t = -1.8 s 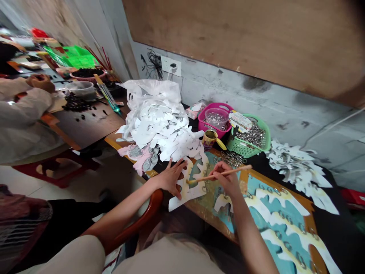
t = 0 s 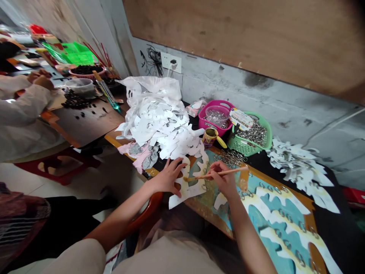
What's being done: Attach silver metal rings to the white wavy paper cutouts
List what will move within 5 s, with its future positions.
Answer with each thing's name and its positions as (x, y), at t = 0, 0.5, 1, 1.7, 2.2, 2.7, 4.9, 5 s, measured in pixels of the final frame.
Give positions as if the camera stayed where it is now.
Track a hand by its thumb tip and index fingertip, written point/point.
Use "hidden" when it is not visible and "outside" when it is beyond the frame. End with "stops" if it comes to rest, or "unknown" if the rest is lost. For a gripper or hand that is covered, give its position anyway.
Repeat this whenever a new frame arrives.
wooden glue brush: (217, 174) (215, 176) (215, 185) (226, 214) (225, 213) (222, 228) (235, 218) (233, 216)
left hand: (183, 196)/(188, 164) (180, 191)/(178, 168) (181, 204)/(181, 186) (180, 202)/(183, 193) (180, 202)/(182, 193) (180, 200)/(182, 191) (174, 196)/(181, 189) (175, 196)/(181, 190)
right hand: (211, 170)/(212, 170) (208, 172)/(208, 170) (205, 185)/(203, 176) (214, 205)/(211, 204) (216, 205)/(214, 205) (215, 223)/(211, 221) (231, 205)/(225, 209) unknown

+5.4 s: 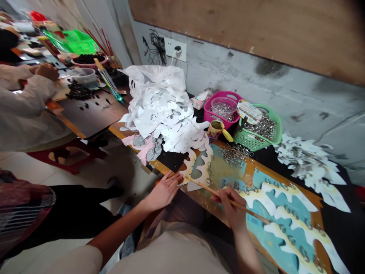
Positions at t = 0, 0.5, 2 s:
wooden glue brush: (228, 200) (225, 203) (235, 202)
right hand: (221, 192)/(217, 197) (215, 197)/(215, 198) (225, 193)/(229, 201)

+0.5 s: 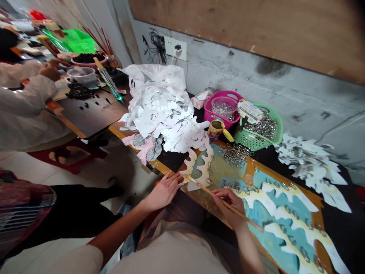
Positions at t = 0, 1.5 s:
wooden glue brush: (225, 203) (236, 202)
right hand: (215, 197)/(216, 198) (225, 193)/(229, 201)

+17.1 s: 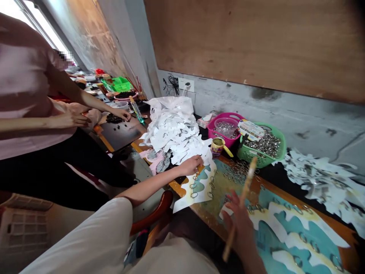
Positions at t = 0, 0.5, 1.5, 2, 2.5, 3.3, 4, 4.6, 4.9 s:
wooden glue brush: (241, 207) (202, 174) (206, 171) (252, 161) (264, 175) (229, 153) (226, 148) stops
yellow glue can lid: (228, 151) (228, 151) (228, 151) (228, 151) (228, 139) (223, 136) stops
white wavy cutout with rings: (297, 265) (297, 265) (297, 265) (297, 265) (297, 265) (297, 265) (297, 265) (297, 265) outside
left hand: (195, 170)/(202, 167) (196, 170)/(200, 166) (188, 165)/(188, 163) (195, 164)/(196, 163) (226, 140)/(228, 138) (206, 136)/(206, 135) (195, 163)/(196, 167) (256, 245)/(261, 245) (291, 261)/(288, 257)
right hand: (214, 204)/(216, 198) (201, 183)/(196, 177) (201, 173)/(200, 168) (253, 156)/(248, 151) (264, 172)/(261, 166) (233, 152)/(230, 151) (221, 164)/(221, 164) outside outside

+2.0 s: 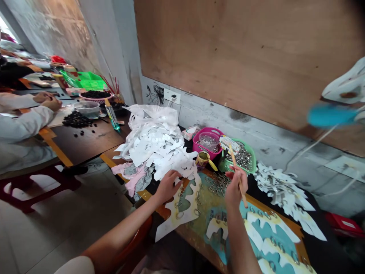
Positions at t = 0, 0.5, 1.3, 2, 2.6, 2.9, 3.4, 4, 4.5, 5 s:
wooden glue brush: (238, 177) (248, 189) (215, 168) (212, 162) stops
yellow glue can lid: (213, 165) (214, 154) (208, 151) stops
white wavy cutout with rings: (274, 269) (274, 269) (274, 269) (274, 269) (274, 269) outside outside outside outside outside
left hand: (183, 180)/(184, 178) (213, 155)/(214, 152) (193, 150)/(193, 148) (184, 180)/(184, 183) (244, 261)/(247, 260) (270, 268)/(267, 265) (258, 265)/(265, 260) outside/(264, 262) (258, 266)/(267, 260) (264, 273)/outside
right hand: (239, 172)/(234, 167) (249, 187)/(245, 181) (220, 167)/(216, 165) (210, 180)/(208, 179) outside outside (277, 273)/(269, 264) (270, 271)/(264, 269) (265, 273)/(259, 268) outside/(263, 270)

